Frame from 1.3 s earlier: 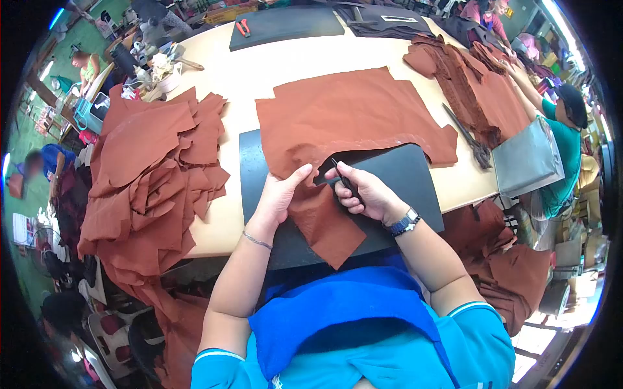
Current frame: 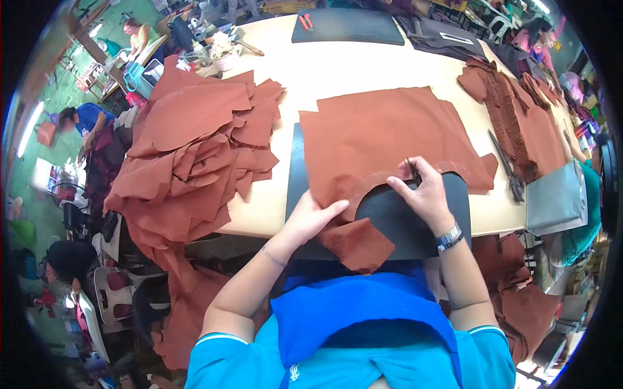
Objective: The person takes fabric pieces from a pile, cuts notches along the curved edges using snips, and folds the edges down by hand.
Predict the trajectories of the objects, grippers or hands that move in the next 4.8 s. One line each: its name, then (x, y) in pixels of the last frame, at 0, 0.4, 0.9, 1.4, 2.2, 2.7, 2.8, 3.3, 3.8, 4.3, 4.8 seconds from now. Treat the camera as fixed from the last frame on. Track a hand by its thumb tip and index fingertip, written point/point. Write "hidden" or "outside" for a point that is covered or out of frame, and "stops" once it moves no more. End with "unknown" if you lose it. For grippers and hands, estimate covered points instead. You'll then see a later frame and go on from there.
rust-brown fabric piece with curved cutout: (375, 138) (354, 120) (358, 121) (361, 120) (356, 124) (362, 129) (353, 126) (345, 144) (349, 166) (359, 165) (363, 162)
small black thread snips: (414, 173) (368, 174) (426, 174) (425, 169) (420, 168) (493, 174) (493, 175) (498, 182) stops
left hand: (344, 200)/(337, 174) (369, 154)/(376, 141) (388, 157)/(385, 154) (386, 155)/(385, 152) (386, 155)/(385, 153) (345, 201)/(365, 161) (348, 203)/(363, 156) (359, 189)/(358, 142) (407, 220)/(407, 194) (417, 188)/(421, 185) (400, 180)/(411, 187)
right hand: (392, 179)/(403, 167) (359, 179)/(365, 165) (425, 155)/(411, 165) (424, 154)/(412, 163) (418, 152)/(407, 162) (489, 170)/(493, 170) (489, 170)/(496, 167) (438, 206)/(446, 184) (481, 193)/(482, 186) (439, 197)/(437, 194) (434, 211)/(432, 197)

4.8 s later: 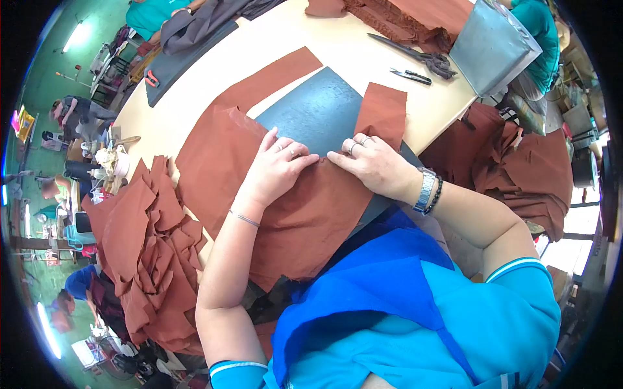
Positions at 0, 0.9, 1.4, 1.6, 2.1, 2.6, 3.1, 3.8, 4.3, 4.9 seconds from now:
rust-brown fabric piece with curved cutout: (248, 180) (259, 196) (255, 196) (255, 194) (329, 185) (351, 183) (351, 181) (345, 185) (340, 186) (334, 189)
left hand: (298, 162)/(314, 159) (276, 153)/(285, 151) (272, 148)/(281, 145) (242, 146)/(243, 135) (313, 227)/(303, 175) (312, 167)/(295, 146) (295, 183)/(295, 174) (284, 213)/(283, 208) (278, 217)/(277, 210) (262, 235)/(267, 227)
right hand: (350, 167)/(338, 154) (334, 172)/(319, 157) (332, 171)/(318, 160) (355, 186)/(355, 169) (331, 91)/(319, 71) (331, 137)/(315, 127) (324, 184)/(304, 151) (315, 219)/(294, 182) (303, 226)/(284, 198) (301, 240)/(279, 214)

